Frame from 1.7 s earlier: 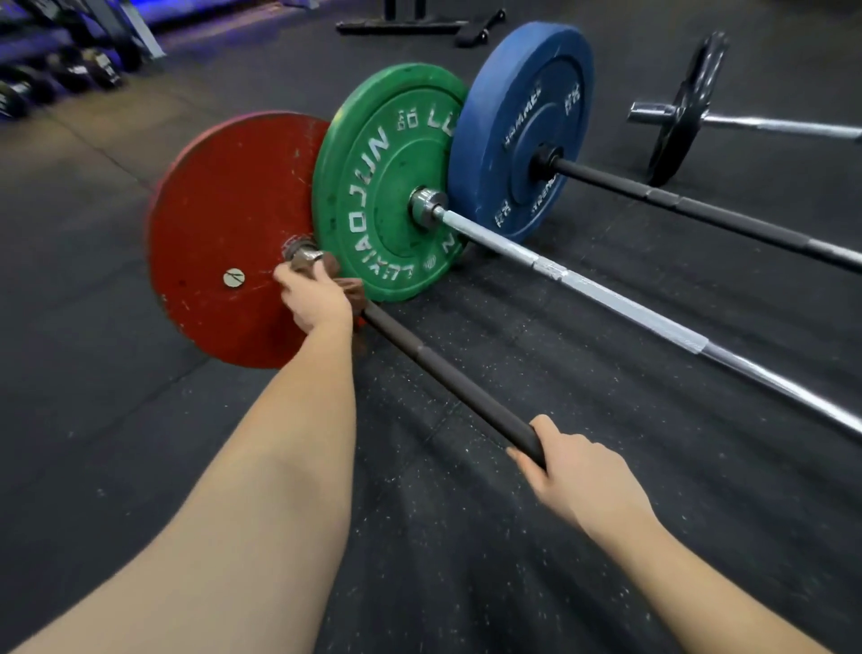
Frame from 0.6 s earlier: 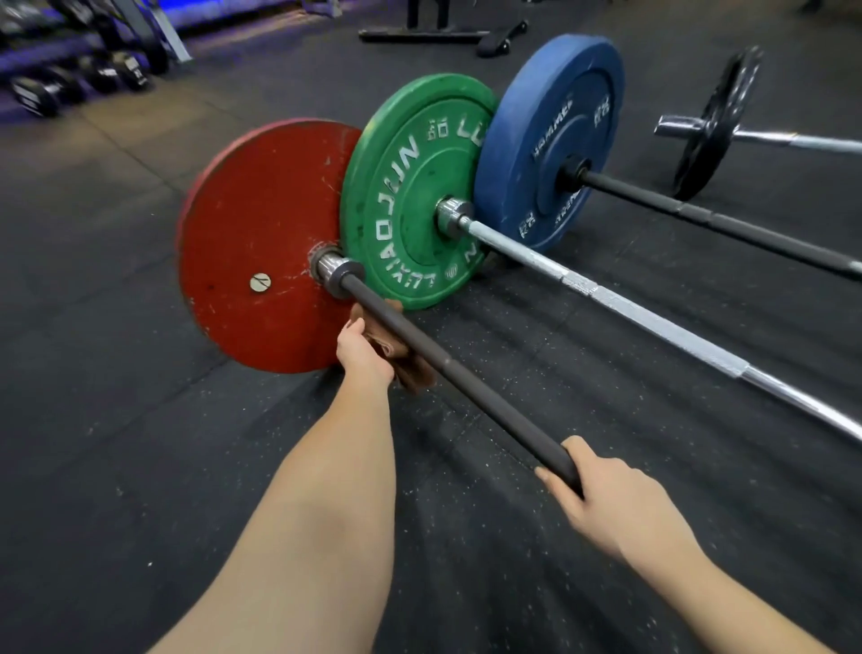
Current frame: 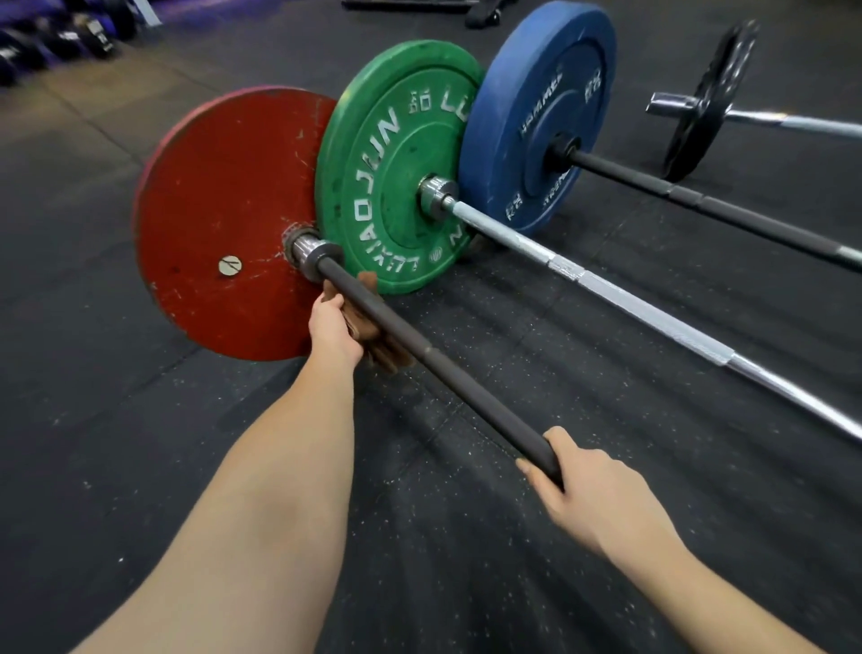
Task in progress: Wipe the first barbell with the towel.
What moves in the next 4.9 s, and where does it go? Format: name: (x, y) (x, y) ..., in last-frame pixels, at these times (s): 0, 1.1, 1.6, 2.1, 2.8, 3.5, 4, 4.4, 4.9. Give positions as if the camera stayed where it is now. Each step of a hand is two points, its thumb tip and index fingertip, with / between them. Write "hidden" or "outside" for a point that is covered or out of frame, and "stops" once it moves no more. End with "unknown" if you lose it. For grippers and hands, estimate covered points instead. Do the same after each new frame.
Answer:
brown towel: (369, 326) (380, 366) (382, 357) (412, 393) (442, 408) (492, 454) (510, 469) (601, 556) (587, 552)
left hand: (338, 306)/(340, 290) (364, 334)/(356, 312) (360, 328)/(352, 308) (392, 361)/(383, 342) (418, 385)/(402, 369) (467, 429)/(466, 409) (483, 452)/(473, 424) (565, 530)/(559, 499) (555, 522)/(552, 493)
right hand: (523, 455)/(555, 461) (523, 458)/(556, 463) (524, 457)/(557, 460) (610, 578)/(635, 509) (677, 588)/(692, 579) (682, 590)/(710, 586) (683, 591)/(708, 582) (678, 587)/(707, 582) outside

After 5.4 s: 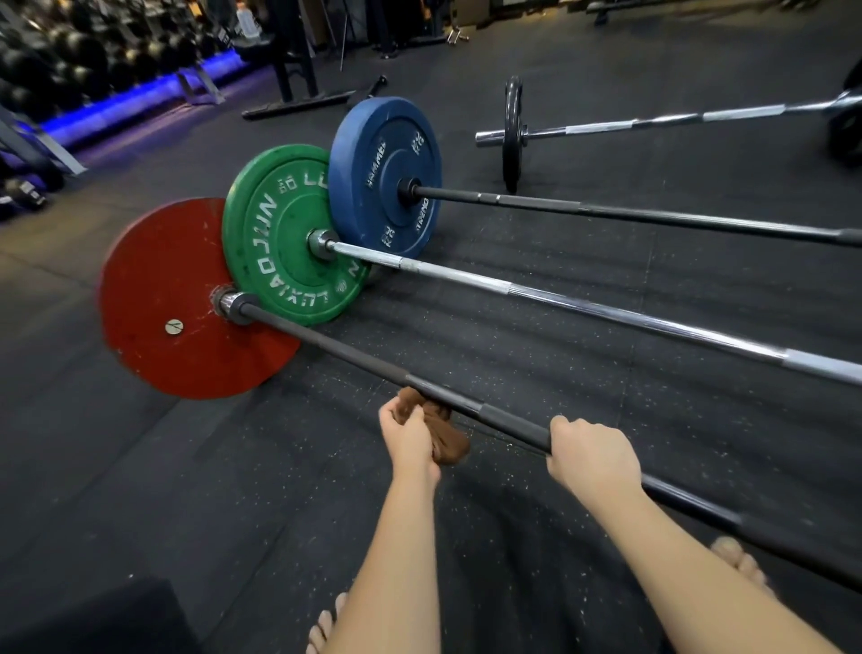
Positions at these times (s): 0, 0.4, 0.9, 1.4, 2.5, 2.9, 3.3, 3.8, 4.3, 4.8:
brown towel: (440, 429) (457, 434) (464, 439) (491, 452) (517, 471) (530, 487) (535, 464) (543, 457) (585, 484) (600, 489)
left hand: (417, 417)/(411, 400) (431, 422)/(424, 405) (438, 425)/(430, 409) (467, 436)/(458, 420) (502, 448)/(492, 435) (530, 454)/(523, 451) (478, 387)/(484, 403) (520, 385)/(510, 406) (519, 382)/(507, 414) (516, 385)/(510, 404)
right hand: (560, 444)/(566, 442) (555, 444)/(567, 442) (554, 443)/(566, 442) (551, 442)/(561, 435) (552, 490)/(571, 513) (523, 466)/(504, 468) (528, 474)/(540, 452) (523, 466)/(538, 437) (584, 487)/(595, 460) (602, 499)/(607, 470)

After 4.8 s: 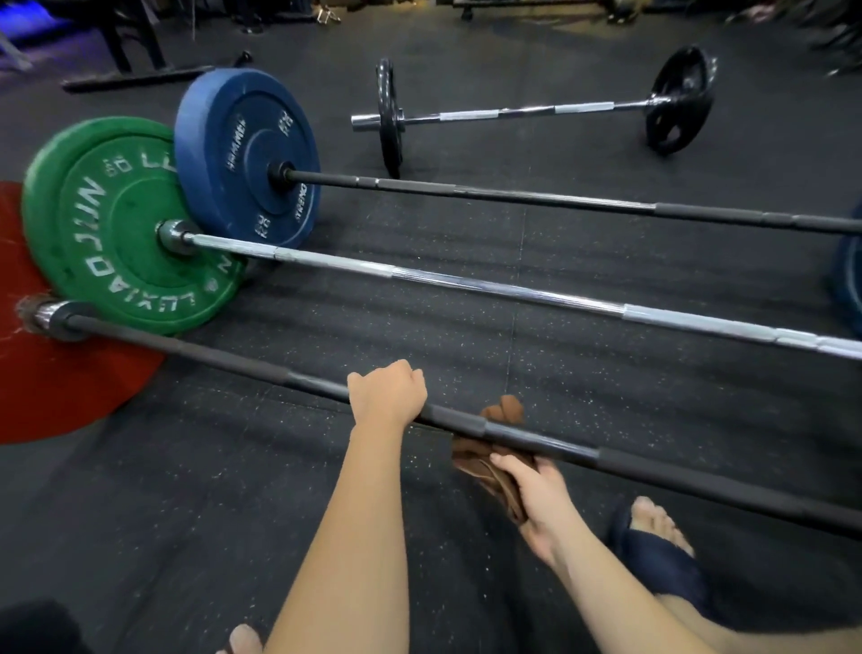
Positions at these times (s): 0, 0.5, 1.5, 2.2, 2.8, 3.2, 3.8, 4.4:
brown towel: (490, 453) (475, 454) (657, 486) (648, 491) (713, 513) (705, 504) (757, 512) (800, 520)
left hand: (406, 367)/(403, 386) (473, 374)/(461, 389) (576, 390)/(548, 418) (586, 380)/(552, 422) (686, 407)/(644, 436) (678, 426)/(642, 443) (675, 427)/(640, 446) (704, 433)/(645, 462)
right hand: (493, 461)/(496, 434) (466, 458)/(470, 435) (657, 494)/(673, 472) (643, 498)/(664, 462) (703, 506)/(723, 493) (699, 509)/(715, 491) (749, 518)/(769, 503) (783, 521)/(804, 510)

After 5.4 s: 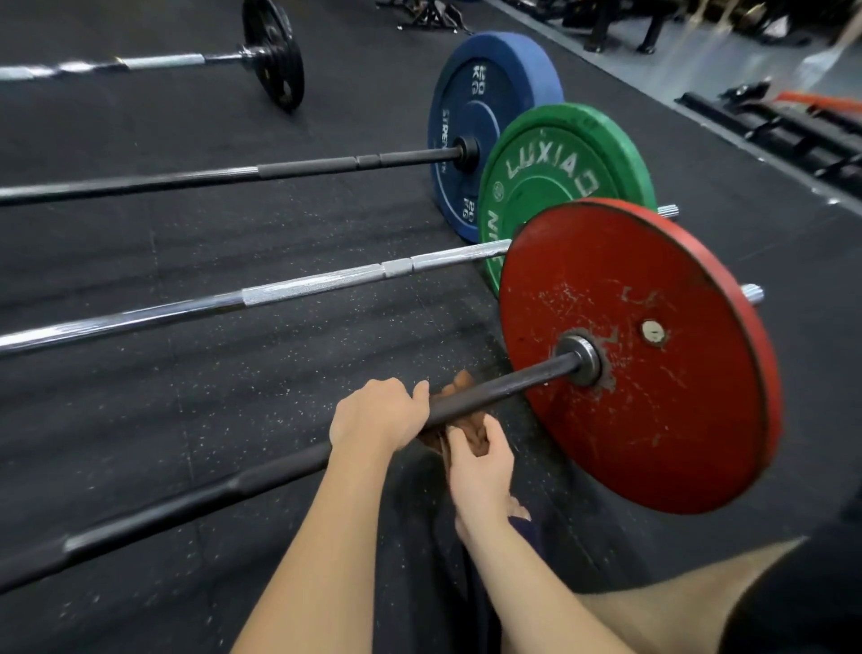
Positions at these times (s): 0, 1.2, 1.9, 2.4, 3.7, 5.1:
brown towel: (458, 419) (521, 394) (558, 382) (574, 382) (518, 405) (512, 403)
left hand: (419, 378)/(397, 406) (410, 386)/(395, 416) (410, 386)/(396, 417) (416, 382)/(398, 413) (409, 387)/(397, 412) (340, 379)/(320, 420)
right hand: (455, 429)/(464, 407) (515, 398)/(520, 387) (546, 385)/(546, 379) (580, 386)/(596, 375) (521, 414)/(533, 379) (513, 416)/(523, 383)

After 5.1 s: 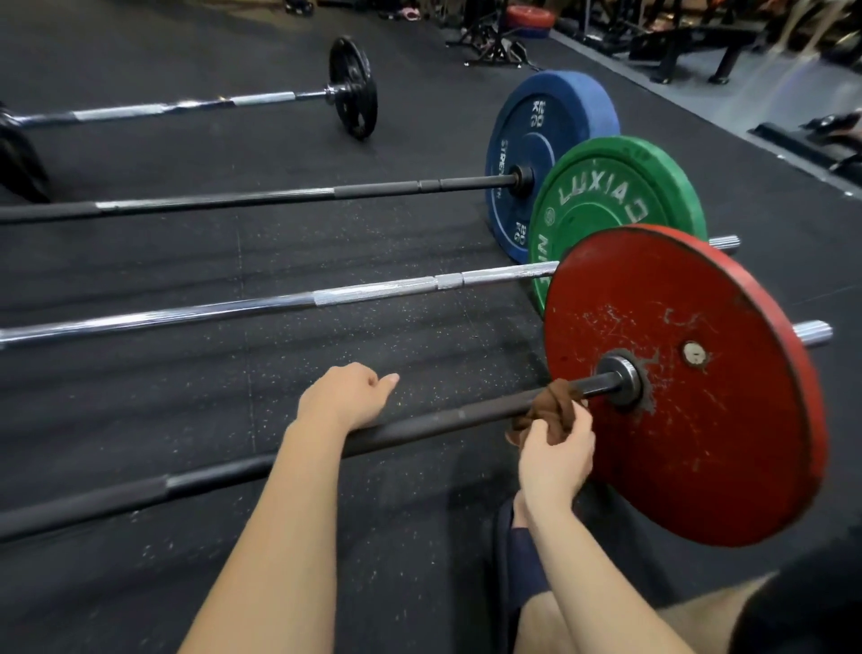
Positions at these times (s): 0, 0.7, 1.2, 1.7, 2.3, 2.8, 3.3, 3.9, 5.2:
brown towel: (548, 413) (494, 428) (501, 427) (485, 430) (482, 430) (390, 450) (344, 459) (358, 454) (354, 450)
left hand: (391, 374)/(370, 409) (382, 390)/(348, 431) (380, 390)/(349, 432) (378, 388)/(349, 433) (374, 385)/(341, 425) (265, 388)/(249, 428) (258, 403)/(239, 455) (261, 401)/(237, 455) (195, 413)/(191, 477)
right hand: (548, 424)/(560, 394) (487, 443)/(500, 411) (498, 419)/(514, 398) (486, 437)/(502, 412) (476, 437)/(494, 412) (380, 467)/(396, 436) (333, 480)/(352, 443) (343, 480)/(362, 446) (332, 476)/(359, 446)

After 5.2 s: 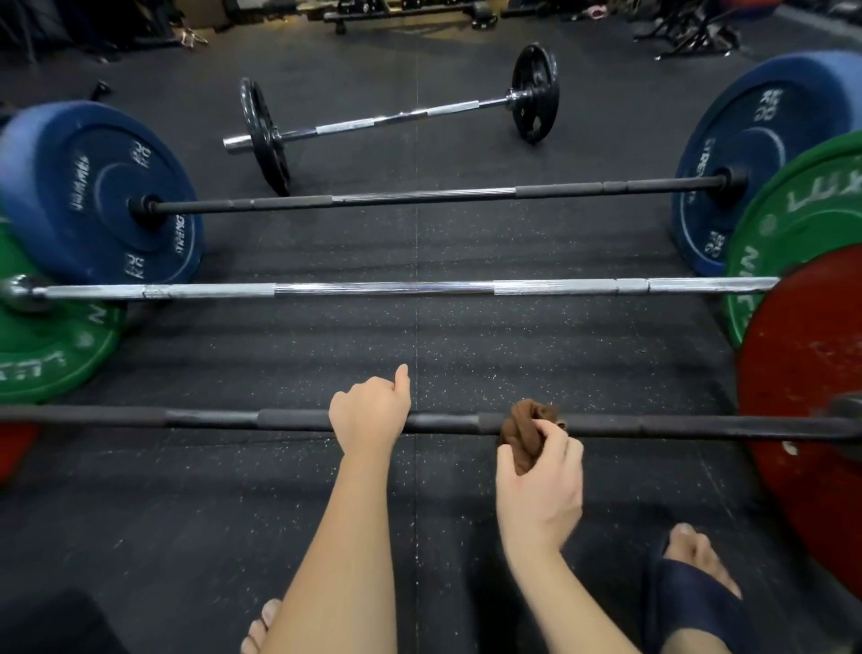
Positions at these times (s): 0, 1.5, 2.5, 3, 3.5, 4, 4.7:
brown towel: (527, 430) (391, 444) (367, 453) (326, 418) (381, 432) (261, 432) (289, 433)
left hand: (397, 368)/(388, 419) (338, 373)/(360, 411) (387, 459)/(346, 445) (343, 410)/(298, 408) (416, 424)/(366, 417) (285, 430)/(235, 417) (303, 408)/(269, 433)
right hand: (504, 449)/(532, 428) (388, 460)/(395, 424) (446, 318)/(427, 342) (442, 388)/(452, 415) (437, 389)/(457, 421) (448, 395)/(452, 412) (443, 393)/(450, 415)

